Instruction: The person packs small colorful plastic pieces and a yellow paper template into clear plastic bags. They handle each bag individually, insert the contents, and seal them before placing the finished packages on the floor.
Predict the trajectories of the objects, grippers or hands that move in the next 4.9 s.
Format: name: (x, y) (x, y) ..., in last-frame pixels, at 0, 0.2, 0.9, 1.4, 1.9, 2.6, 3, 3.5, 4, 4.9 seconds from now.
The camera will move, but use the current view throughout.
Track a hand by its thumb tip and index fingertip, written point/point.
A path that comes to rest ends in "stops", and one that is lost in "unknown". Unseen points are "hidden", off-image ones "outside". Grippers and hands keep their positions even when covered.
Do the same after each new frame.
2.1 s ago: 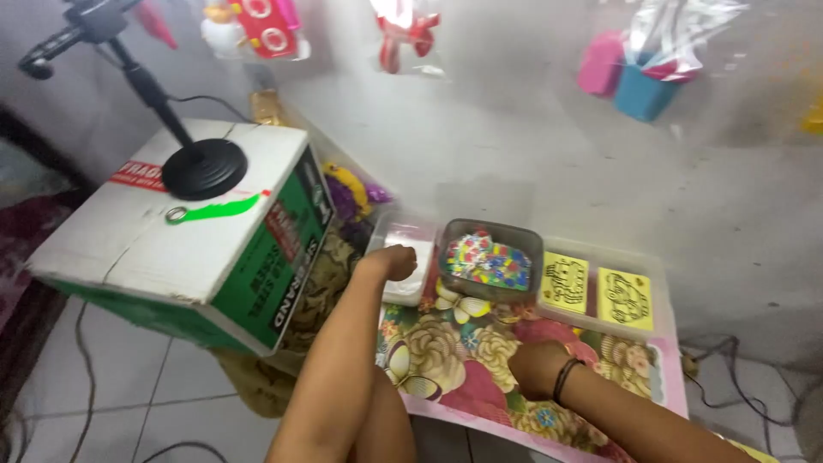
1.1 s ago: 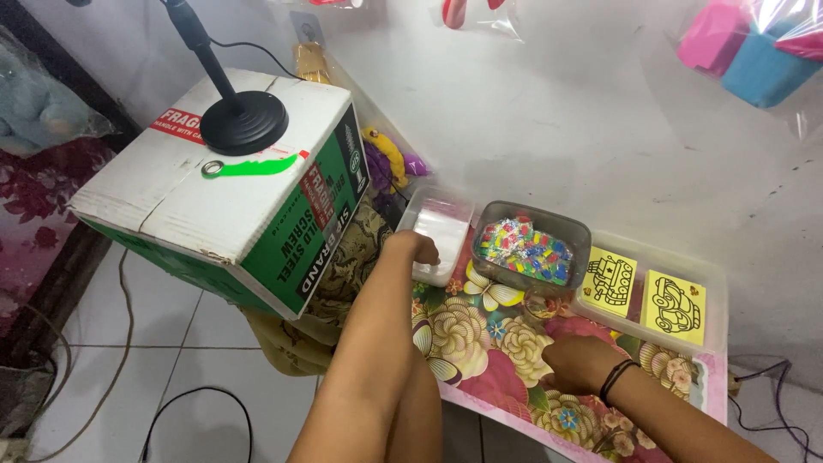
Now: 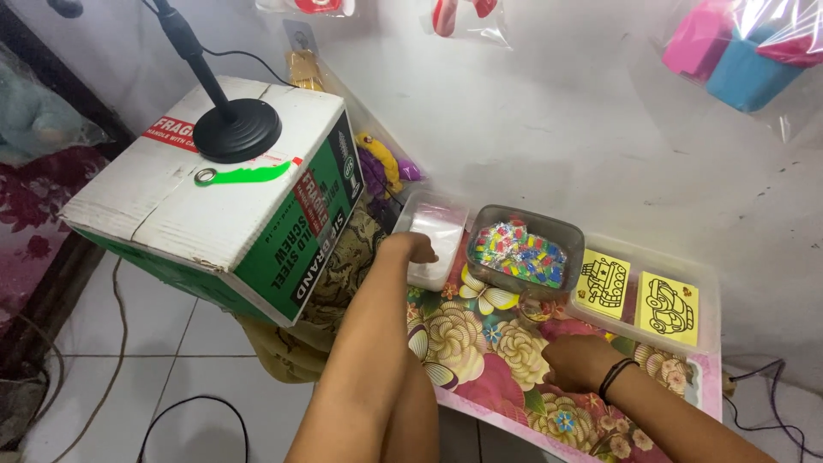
clear plastic bag: hidden (437, 240) (522, 232) (578, 268) (564, 280) (551, 283) (547, 286) (557, 283) (529, 282) (535, 285)
yellow card with tank drawing: (602, 283) (602, 283) (602, 283) (602, 283) (602, 283) (602, 283) (602, 283) (602, 283) (602, 283) (621, 281)
left hand: (432, 259)/(422, 254) (431, 242)/(429, 242) (512, 226)/(504, 227) (550, 281)/(545, 279) (545, 267)/(549, 246) (524, 273)/(515, 268) (523, 273)/(514, 270) (537, 275)/(525, 274) (511, 265)/(505, 264) (511, 268)/(510, 266)
right hand: (550, 379)/(560, 369) (547, 382)/(562, 369) (555, 337)/(577, 339) (618, 269)/(612, 268) (601, 289)/(596, 281) (595, 285)/(589, 291) (593, 287)/(588, 293) (620, 283)/(598, 271) (633, 311)/(639, 318) (632, 305)/(628, 309)

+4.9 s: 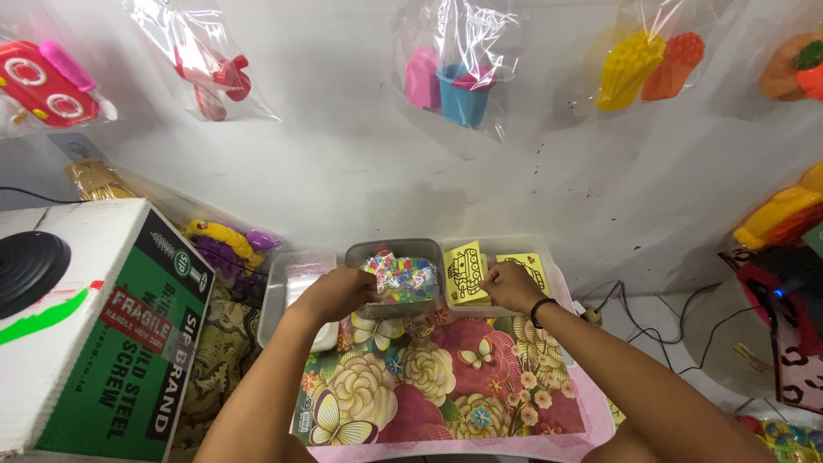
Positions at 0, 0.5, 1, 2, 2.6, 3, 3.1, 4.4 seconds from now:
clear plastic bag: (401, 305) (400, 306) (402, 304) (400, 301) (399, 300) (402, 299) (402, 299) (405, 289)
right hand: (487, 286)/(487, 290) (493, 283)/(501, 302) (497, 284)/(503, 299) (492, 275)/(482, 233) (487, 276)/(480, 228) (487, 269)/(489, 235) (483, 274)/(492, 222) (478, 283)/(485, 250)

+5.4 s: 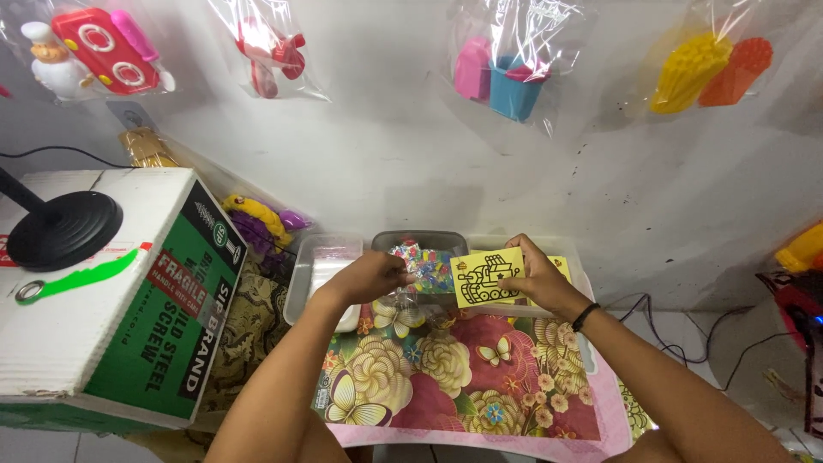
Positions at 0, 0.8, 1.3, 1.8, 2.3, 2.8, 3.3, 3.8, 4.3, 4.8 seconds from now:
clear plastic bag: (435, 283) (460, 295) (464, 292) (460, 293) (458, 280) (457, 285) (454, 287) (447, 292) (454, 298) (469, 280)
yellow card with tank drawing: (489, 277) (478, 290) (469, 289) (461, 291) (456, 281) (454, 285) (452, 288) (441, 295) (446, 301) (451, 282)
left hand: (408, 283)/(400, 285) (439, 295)/(427, 296) (439, 298)/(430, 300) (437, 287)/(436, 296) (429, 277)/(429, 281) (429, 279)/(429, 283) (430, 279)/(426, 282) (434, 276)/(430, 279) (444, 284)/(443, 286) (422, 282)/(424, 279)
right hand: (504, 286)/(507, 259) (488, 269)/(496, 264) (483, 287)/(491, 256) (484, 277)/(488, 270) (484, 273)/(493, 267) (485, 277)/(490, 273) (484, 277)/(482, 264) (481, 287)/(470, 275) (474, 293)/(472, 278) (491, 278)/(485, 271)

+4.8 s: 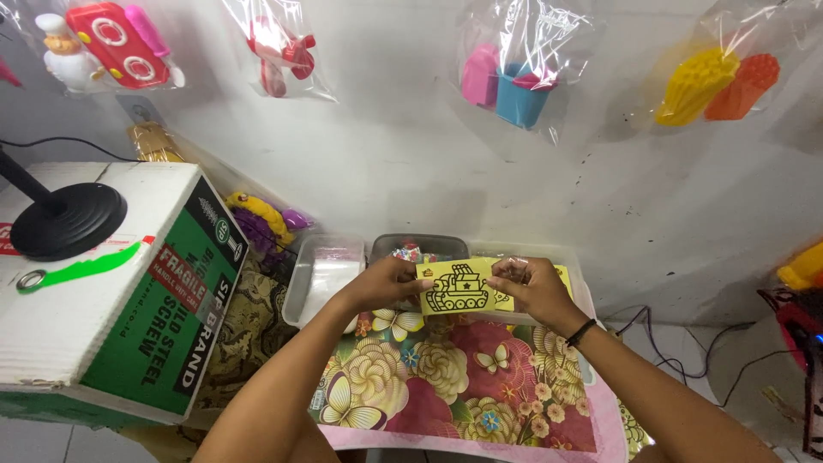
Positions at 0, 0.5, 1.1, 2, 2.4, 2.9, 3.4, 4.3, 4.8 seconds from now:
left hand: (426, 284)/(427, 282) (432, 286)/(426, 301) (430, 285)/(422, 299) (426, 285)/(421, 296) (426, 284)/(419, 297) (422, 283)/(421, 292) (425, 283)/(421, 294) (423, 283)/(423, 292) (438, 283)/(436, 289)
right hand: (495, 283)/(489, 276) (494, 278)/(496, 274) (491, 275)/(494, 263) (488, 279)/(488, 254) (489, 279)/(491, 256) (487, 279)/(491, 255) (488, 277)/(493, 264) (491, 279)/(492, 272) (485, 277)/(487, 266)

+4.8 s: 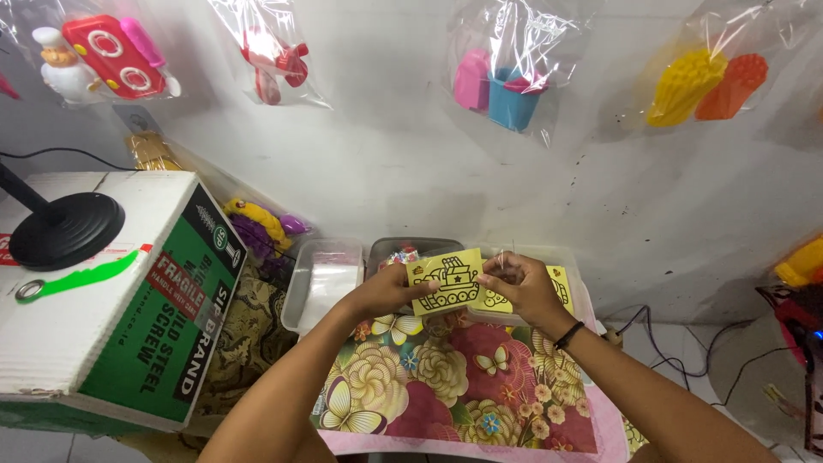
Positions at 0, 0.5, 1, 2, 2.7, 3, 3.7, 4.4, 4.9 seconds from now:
clear plastic bag: (463, 279) (451, 279) (447, 277) (447, 278) (428, 264) (424, 268) (430, 276) stops
yellow card with tank drawing: (445, 282) (436, 279) (429, 279) (431, 280) (414, 264) (411, 268) (420, 277) stops
left hand: (435, 286)/(434, 293) (425, 284)/(415, 296) (419, 282)/(408, 295) (415, 287)/(411, 292) (411, 272)/(382, 292) (410, 271)/(382, 289) (406, 284)/(390, 291) stops
right hand: (482, 280)/(484, 269) (484, 267)/(479, 273) (489, 270)/(490, 267) (490, 277)/(497, 280) (478, 282)/(491, 289) (462, 330)/(451, 316) (436, 344)/(436, 338) (447, 327)/(453, 329) (454, 318)/(460, 316)

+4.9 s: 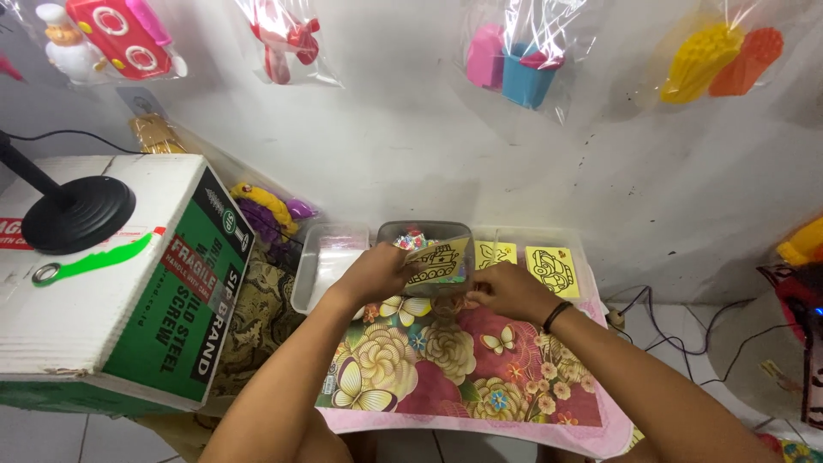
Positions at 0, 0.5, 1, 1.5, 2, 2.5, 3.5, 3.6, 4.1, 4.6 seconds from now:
clear plastic bag: (446, 262) (455, 241) (461, 226) (489, 213) (521, 239) (495, 254) (489, 253) (490, 255) (490, 258) (478, 254)
yellow card with tank drawing: (436, 262) (423, 249) (430, 241) (459, 225) (490, 238) (468, 256) (461, 253) (462, 254) (462, 257) (455, 253)
left hand: (422, 270)/(401, 277) (414, 260)/(390, 275) (420, 247)/(421, 246) (444, 229)/(449, 237) (486, 245)/(483, 256) (461, 265)/(463, 267) (456, 262)/(456, 264) (457, 264)/(460, 266) (457, 266)/(459, 269) (447, 264)/(447, 261)
right hand: (470, 299)/(476, 296) (522, 234)/(514, 233) (512, 213)/(504, 214) (523, 202)/(510, 199) (535, 241)/(525, 239) (525, 266)/(513, 242) (505, 266)/(495, 258) (503, 265)/(492, 261) (503, 274)/(489, 262) (553, 214)/(492, 255)

